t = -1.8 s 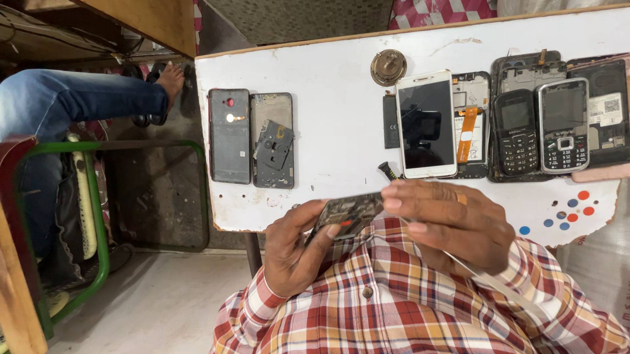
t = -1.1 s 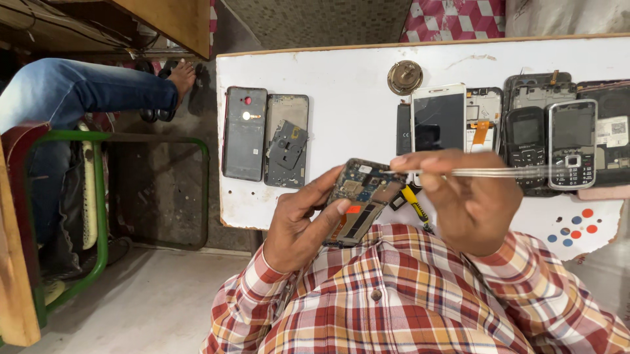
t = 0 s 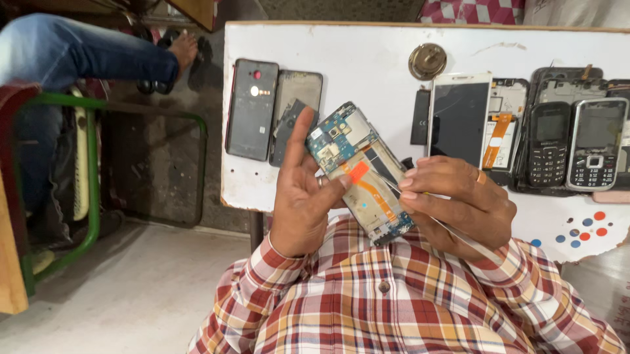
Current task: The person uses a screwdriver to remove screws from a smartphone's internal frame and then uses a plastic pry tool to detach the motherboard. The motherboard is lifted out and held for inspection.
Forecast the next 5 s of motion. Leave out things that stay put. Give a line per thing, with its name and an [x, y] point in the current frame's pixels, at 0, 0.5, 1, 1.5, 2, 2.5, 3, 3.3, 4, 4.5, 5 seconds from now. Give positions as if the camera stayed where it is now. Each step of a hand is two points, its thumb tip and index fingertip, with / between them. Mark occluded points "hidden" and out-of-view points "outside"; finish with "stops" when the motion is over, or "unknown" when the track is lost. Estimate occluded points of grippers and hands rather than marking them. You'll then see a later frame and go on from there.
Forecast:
opened smartphone with blue motherboard: [361, 174] [371, 190] [368, 189] [368, 188] [368, 190] [368, 191] [379, 198] [379, 202] stops
thin metal pry tool: [445, 224] [420, 220] [416, 226] [424, 225] [416, 228] [406, 237] [429, 245] [414, 248] [407, 242] [422, 245] [420, 243]
left hand: [347, 180]/[307, 111] [352, 187]/[328, 118] [352, 187]/[327, 115] [352, 191]/[326, 116] [354, 195]/[329, 117] [359, 198]/[333, 120] [365, 208]/[343, 128] [368, 217]/[344, 127] [369, 216]/[345, 126] [370, 215]/[347, 127] [373, 219]/[350, 127]
right hand: [400, 201]/[407, 194] [388, 203]/[381, 193] [387, 209]/[379, 197] [391, 199]/[388, 193] [387, 216]/[386, 202] [391, 224]/[386, 211] [407, 233]/[401, 224] [393, 241]/[389, 227] [391, 229]/[386, 216] [403, 224]/[400, 218] [404, 228]/[398, 214]

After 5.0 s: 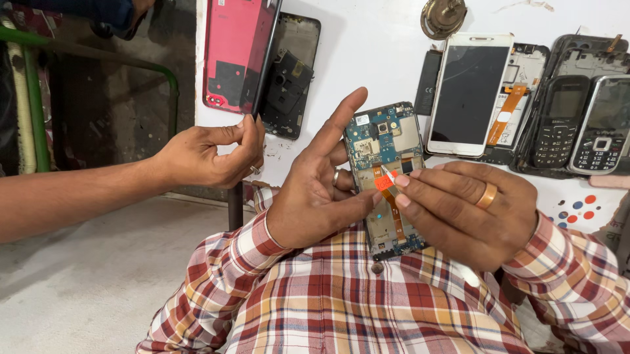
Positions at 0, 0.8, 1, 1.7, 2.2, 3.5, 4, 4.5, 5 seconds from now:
opened smartphone with blue motherboard: [388, 180] [393, 182] [394, 186] [392, 179] [381, 172] [382, 176] [379, 149] [426, 148] [428, 129]
thin metal pry tool: [428, 225] [440, 234] [436, 235] [438, 233] [434, 232] [472, 249] [481, 223] [551, 140] [563, 177]
left hand: [377, 197]/[357, 88] [375, 208]/[368, 92] [376, 207]/[368, 95] [374, 201]/[355, 95] [369, 189]/[337, 94] [370, 183]/[349, 118] [334, 128]/[324, 85] [373, 169]/[371, 120] [348, 134]/[396, 127]
right hand: [410, 207]/[405, 193] [414, 218]/[412, 209] [423, 217]/[415, 210] [412, 216]/[407, 204] [404, 214]/[406, 193] [417, 216]/[421, 196] [420, 187]/[426, 177] [502, 130]/[511, 128] [507, 163]/[544, 145]

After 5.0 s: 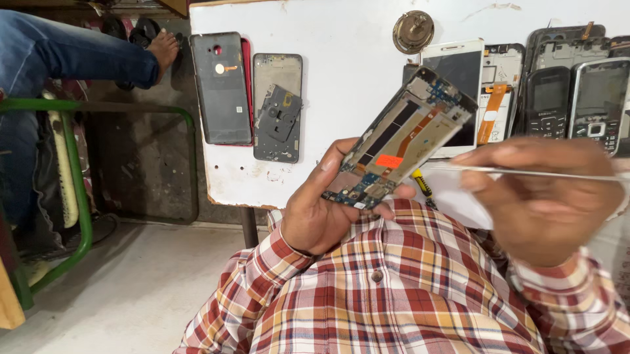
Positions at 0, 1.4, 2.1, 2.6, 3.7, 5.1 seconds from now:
opened smartphone with blue motherboard: [401, 141] [410, 159] [410, 162] [414, 164] [384, 200] [398, 203]
thin metal pry tool: [522, 172] [459, 202] [481, 188] [477, 192] [463, 238] [472, 183]
left hand: [329, 154]/[373, 143] [345, 172]/[388, 156] [350, 177]/[393, 169] [343, 170]/[394, 170] [361, 172]/[401, 195] [360, 168]/[389, 213]
right hand: [472, 164]/[499, 145] [416, 190]/[433, 178] [420, 188]/[436, 173] [422, 194]/[428, 181] [393, 213]/[399, 213] [416, 191]/[417, 181]

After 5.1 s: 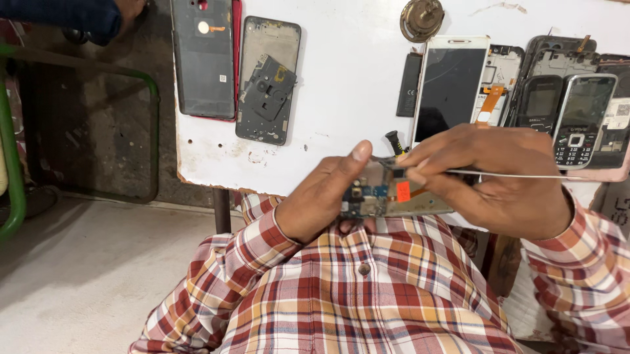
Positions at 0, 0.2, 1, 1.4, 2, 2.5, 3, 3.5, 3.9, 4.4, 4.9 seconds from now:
opened smartphone with blue motherboard: [399, 190] [390, 168] [348, 199] [354, 202] [358, 205] [362, 209] [359, 205] [353, 199] [348, 193] [329, 178] [335, 190]
thin metal pry tool: [484, 174] [508, 149] [429, 231] [403, 245] [423, 227] [407, 264] [395, 260] [386, 258] [379, 259] [370, 249] [360, 258]
left hand: [365, 149]/[385, 201] [359, 158]/[373, 145] [289, 107]/[373, 112] [295, 107]/[377, 116] [306, 115]/[389, 124] [310, 122]/[392, 129] [309, 123]/[391, 130] [288, 122]/[378, 126] [266, 141]/[367, 124] [243, 166]/[334, 113] [249, 139]/[350, 116]
right hand: [422, 178]/[426, 168] [448, 143]/[459, 137] [379, 205]/[388, 203] [377, 226]/[369, 213] [368, 200]/[379, 195] [368, 236]/[360, 222] [363, 232]/[365, 228] [361, 228]/[360, 223] [353, 238]/[357, 232] [344, 224]/[342, 223] [336, 227]/[334, 225]

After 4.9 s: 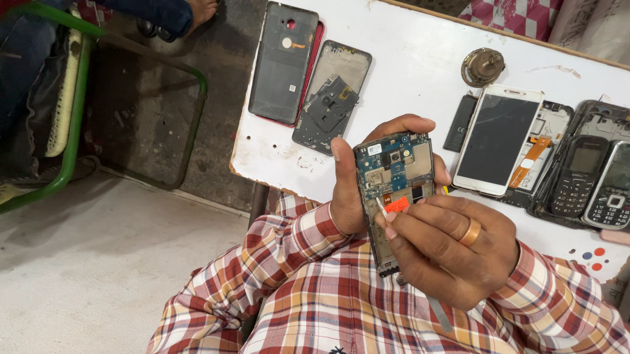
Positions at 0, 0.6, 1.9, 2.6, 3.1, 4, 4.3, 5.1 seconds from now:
opened smartphone with blue motherboard: [398, 199] [397, 197] [407, 205] [412, 209] [415, 209] [398, 193] [403, 194] [409, 196]
thin metal pry tool: [413, 265] [452, 247] [474, 239] [470, 270] [470, 256] [432, 250] [437, 251] [436, 259]
left hand: [330, 139]/[422, 136] [344, 127]/[417, 129] [361, 140]/[430, 140] [362, 144]/[434, 142] [365, 135]/[437, 138] [347, 120]/[407, 121] [352, 120]/[410, 123] [349, 139]/[413, 128]
right hand: [392, 233]/[394, 230] [392, 216]/[405, 215] [404, 221]/[418, 211] [398, 225]/[411, 222] [402, 222]/[407, 216] [417, 232]/[408, 210] [414, 224]/[412, 204] [422, 236]/[415, 222]

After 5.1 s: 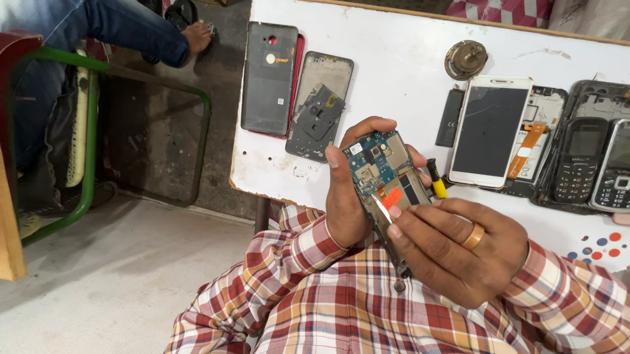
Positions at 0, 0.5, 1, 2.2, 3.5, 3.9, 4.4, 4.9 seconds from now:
opened smartphone with blue motherboard: [390, 200] [394, 203] [395, 202] [396, 215] [388, 209] [383, 205] [388, 211] [386, 199]
thin metal pry tool: [421, 261] [435, 259] [421, 265] [422, 269] [418, 257] [417, 252] [440, 259] [412, 268]
left hand: [325, 150]/[390, 133] [321, 154]/[395, 131] [325, 153]/[400, 131] [341, 157]/[424, 140] [343, 150]/[404, 140] [335, 154]/[387, 126] [336, 161]/[402, 138] [344, 138]/[412, 117]
right hand: [407, 238]/[397, 225] [402, 241]/[403, 230] [409, 246]/[399, 232] [406, 252]/[400, 239] [399, 232]/[390, 222] [389, 219]/[388, 214] [386, 229]/[395, 220] [388, 244]/[383, 235]

